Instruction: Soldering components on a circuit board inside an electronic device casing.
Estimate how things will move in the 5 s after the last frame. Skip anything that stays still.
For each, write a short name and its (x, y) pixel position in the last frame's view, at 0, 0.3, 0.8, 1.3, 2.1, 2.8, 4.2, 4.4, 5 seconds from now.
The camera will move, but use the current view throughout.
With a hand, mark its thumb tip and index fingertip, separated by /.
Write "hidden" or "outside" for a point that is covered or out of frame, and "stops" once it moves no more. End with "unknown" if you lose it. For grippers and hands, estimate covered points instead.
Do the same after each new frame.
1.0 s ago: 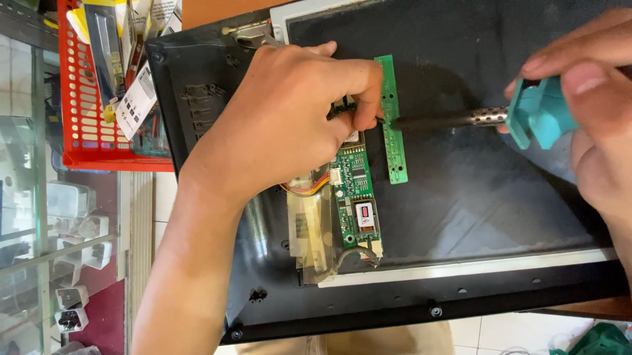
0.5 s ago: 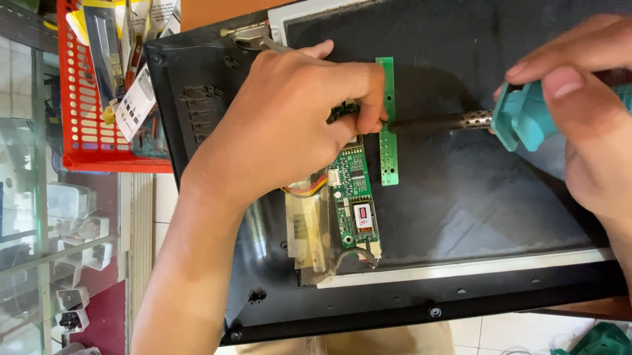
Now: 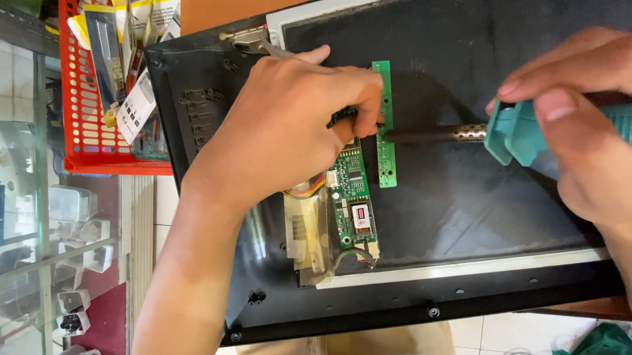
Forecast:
left hand: (299, 137)/(348, 131) (330, 124)/(353, 137) (343, 109)/(354, 118) (324, 133)/(349, 139) (304, 141)/(349, 136) (322, 124)/(351, 134) (325, 129)/(349, 141) (328, 130)/(358, 140) (334, 130)/(356, 144)
right hand: (543, 91)/(508, 95) (534, 91)/(502, 90) (558, 96)/(517, 107) (533, 94)/(503, 103) (557, 91)/(517, 100) (562, 84)/(520, 88) (545, 90)/(515, 102) (544, 90)/(509, 99) (552, 93)/(517, 106)

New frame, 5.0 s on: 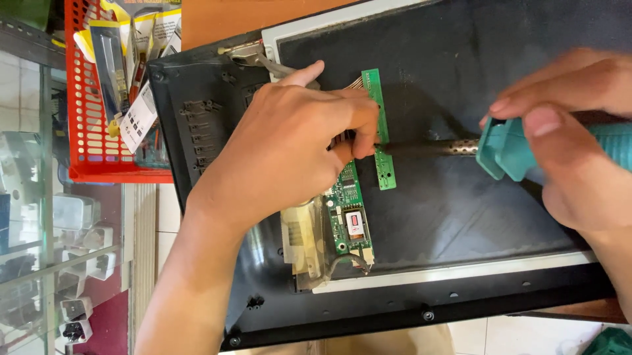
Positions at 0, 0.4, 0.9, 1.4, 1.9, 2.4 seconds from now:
teal soldering iron: (508, 147) (499, 147) (502, 156) (496, 153) (499, 157) (491, 156)
left hand: (328, 139)/(349, 152) (317, 145)/(343, 155) (323, 144)/(346, 161) (331, 150)/(353, 164) (335, 148)/(353, 164) (334, 157)/(348, 173)
right hand: (532, 103)/(502, 115) (520, 105)/(490, 112) (525, 121)/(492, 122) (513, 116)/(483, 116) (517, 118)/(483, 125) (498, 116)/(475, 125)

